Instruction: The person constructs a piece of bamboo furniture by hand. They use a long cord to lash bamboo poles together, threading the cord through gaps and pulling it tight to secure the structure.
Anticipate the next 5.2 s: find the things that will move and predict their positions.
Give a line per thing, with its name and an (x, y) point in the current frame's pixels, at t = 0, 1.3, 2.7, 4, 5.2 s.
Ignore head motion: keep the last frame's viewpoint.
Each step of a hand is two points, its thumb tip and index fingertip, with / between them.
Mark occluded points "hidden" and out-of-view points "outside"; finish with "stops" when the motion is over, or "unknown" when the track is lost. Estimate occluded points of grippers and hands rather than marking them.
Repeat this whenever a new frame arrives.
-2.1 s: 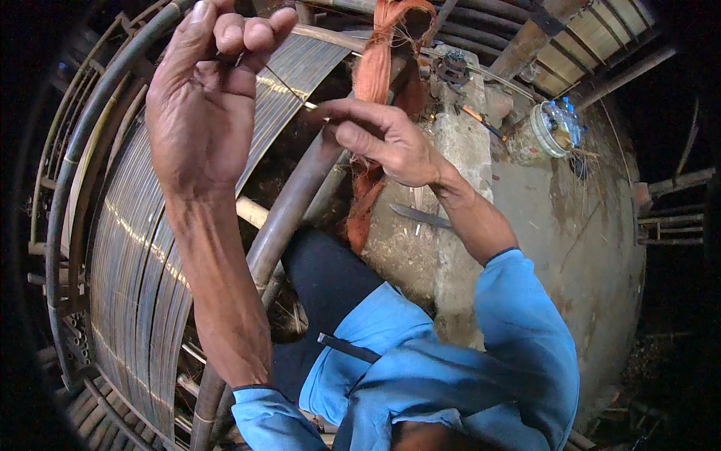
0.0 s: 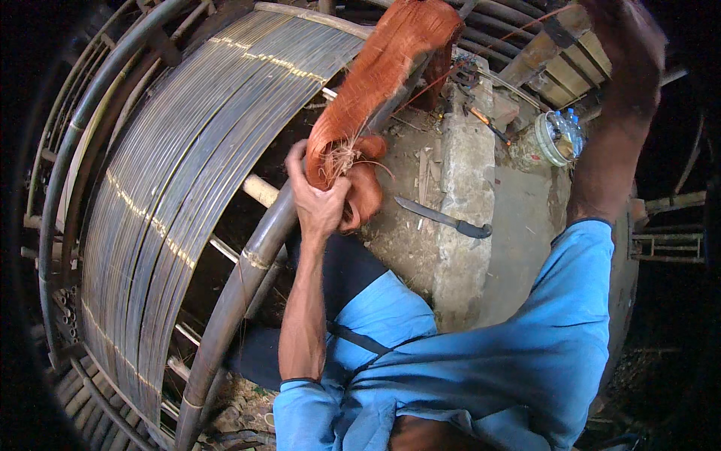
bundle of orange fibers: (372, 85) (283, 134) (383, 162) (404, 57) (386, 66)
thin orange cord: hidden hidden (225, 275) (376, 150) (306, 254)
left hand: (338, 174)/(301, 145) (268, 322)/(265, 319) (134, 427)/(134, 423) (378, 158)/(355, 192) (250, 380)/(255, 390)

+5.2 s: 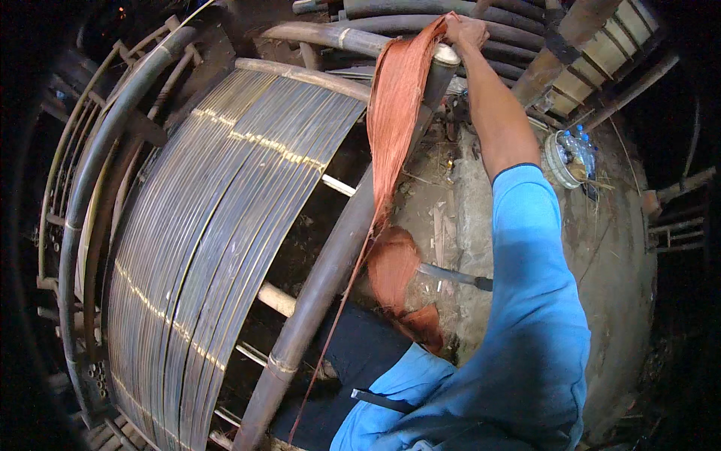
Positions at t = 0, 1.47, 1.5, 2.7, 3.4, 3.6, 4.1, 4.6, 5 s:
bundle of orange fibers: (394, 118) (382, 309) stops
thin orange cord: (332, 327) (355, 315) (356, 314) (320, 368) (351, 371) (317, 360) (321, 379) (326, 377) (320, 369)
left hand: (290, 445)/outside outside outside (295, 389)/(304, 389) (334, 400)/(334, 398) (314, 382)/(312, 374) (318, 380)/(324, 379) (322, 378)/(324, 377) (314, 370)/(315, 363)
right hand: (438, 16)/(444, 19) (393, 226)/(403, 246) (394, 229)/(405, 249) (347, 335)/(354, 354) (329, 353)/(335, 338) (328, 373)/(334, 360) (329, 377)/(314, 365) (329, 379)/(325, 370) (325, 371)/(323, 366)

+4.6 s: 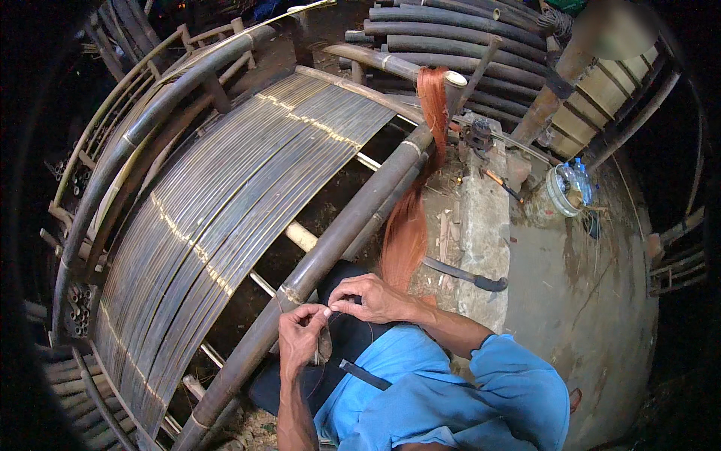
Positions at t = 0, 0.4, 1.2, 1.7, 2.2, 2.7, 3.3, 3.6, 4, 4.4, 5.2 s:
thin orange cord: (331, 310) (327, 302) (336, 297) (340, 290) (341, 293) (342, 294) (345, 249) (361, 180) (368, 179) (365, 163) (363, 159)
left hand: (328, 310)/(329, 314) (322, 300)/(324, 297) (327, 298)/(319, 284) (333, 292)/(323, 279) (335, 295)/(339, 292) (337, 299)/(337, 296) (334, 255)/(331, 258) (351, 192)/(346, 195) (367, 181)/(371, 184) (356, 173)/(358, 183) (355, 154)/(355, 156)
right hand: (335, 309)/(332, 302) (333, 302)/(331, 302) (339, 295)/(340, 291) (345, 292)/(345, 286) (346, 292)/(341, 286) (346, 298)/(339, 289) (360, 240)/(362, 237) (376, 163)/(371, 161) (378, 172)/(380, 173) (379, 143)/(379, 156) (364, 168)/(363, 159)

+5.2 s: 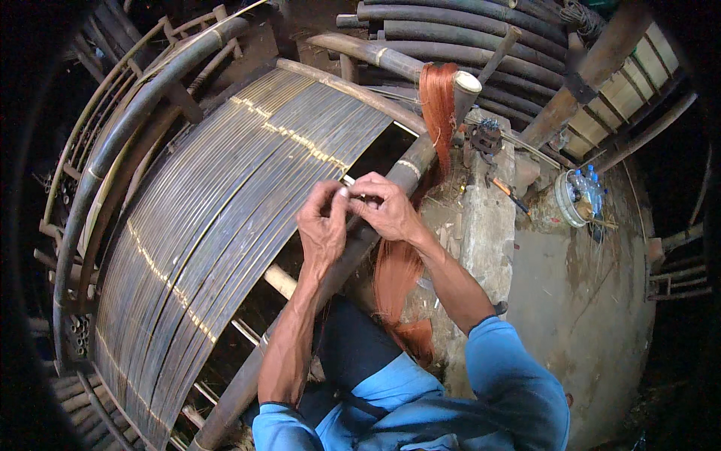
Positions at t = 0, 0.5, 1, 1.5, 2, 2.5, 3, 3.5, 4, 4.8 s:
thin orange cord: (347, 194) (347, 194) (353, 196) (356, 195) (352, 203) (356, 194) (356, 198) (352, 201) (362, 193) (333, 171)
left hand: (337, 189)/(337, 190) (344, 190)/(348, 194) (349, 196)/(351, 197) (348, 207)/(349, 195) (342, 198)/(344, 194) (351, 197)/(353, 197) (349, 201)/(348, 199) (345, 204)/(341, 201) (352, 206)/(349, 221) (280, 171)/(296, 196)
right hand: (348, 205)/(348, 192) (350, 197)/(350, 188) (357, 196)/(356, 194) (356, 198)/(350, 202) (357, 211)/(355, 204) (359, 194)/(359, 188) (359, 196)/(354, 201) (356, 200)/(355, 204) (369, 181)/(369, 175) (374, 184)/(375, 167)

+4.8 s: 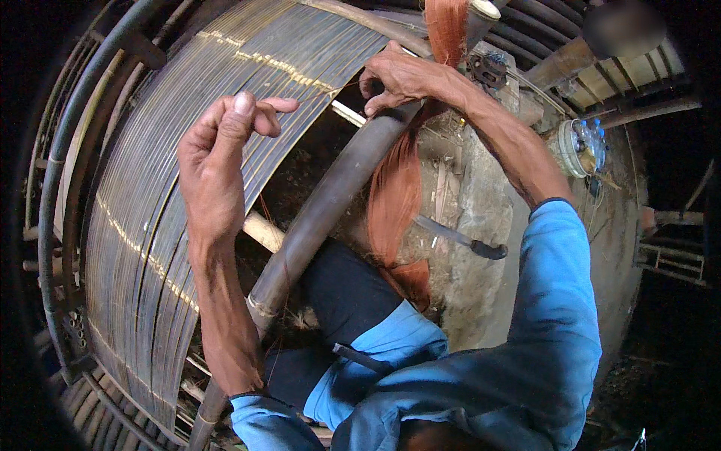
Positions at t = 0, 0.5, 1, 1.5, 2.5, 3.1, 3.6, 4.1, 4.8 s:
thin orange cord: (321, 95) (353, 107) (348, 120) (320, 187) (343, 325) stops
long thin bamboo slat: hidden hidden hidden hidden (207, 287) (214, 272) (243, 252) (224, 315) (201, 373)
left hand: (247, 94)/(271, 126) (317, 111)/(323, 138) (307, 118)/(316, 143) (240, 236)/(269, 267) (300, 431)/(304, 432) (188, 345)/(176, 342) (199, 350)/(193, 357) (211, 357)/(194, 354) (184, 405)/(183, 410)
right hand: (371, 110)/(371, 90) (381, 107)/(393, 95) (388, 118)/(384, 117) (365, 157)/(395, 155) (287, 175)/(274, 160) (278, 173)/(265, 156) (283, 217)/(295, 176) (251, 260)/(254, 232) (224, 332)/(232, 311)

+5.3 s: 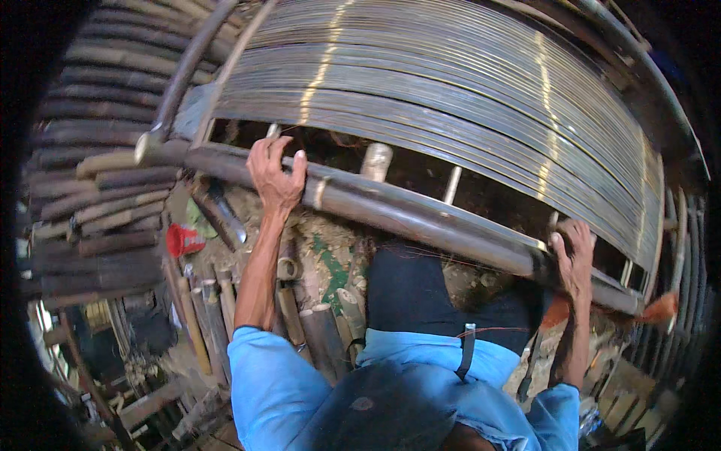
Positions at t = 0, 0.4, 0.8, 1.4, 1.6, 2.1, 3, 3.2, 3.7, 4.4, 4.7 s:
thin orange lashing cord: hidden hidden hidden hidden hidden (303, 178) (260, 172) (264, 172) (244, 195) (220, 196) hidden
long thin bamboo slat: (422, 200) (522, 235) (518, 237) (523, 237) (517, 232) (428, 195) (400, 202) stops
left hand: (305, 154)/(291, 140) (414, 208)/(404, 192) (421, 205)/(400, 204) (443, 208)/(447, 177) (374, 192)/(345, 173) (306, 191)/(293, 186) (260, 194)/(247, 189) (262, 186)/(261, 181) (176, 333)/(164, 335) (160, 261)/(166, 258) (90, 241)/(89, 226)
right hand: (547, 239)/(555, 231) (533, 241)/(542, 244) (526, 249)/(537, 253) (528, 239)/(536, 227) (526, 234)/(538, 211) (536, 227)/(546, 223) (373, 278)/(375, 271) (365, 348)/(357, 333) (414, 233)/(421, 228) (423, 215)/(431, 214) (340, 174)/(345, 165)

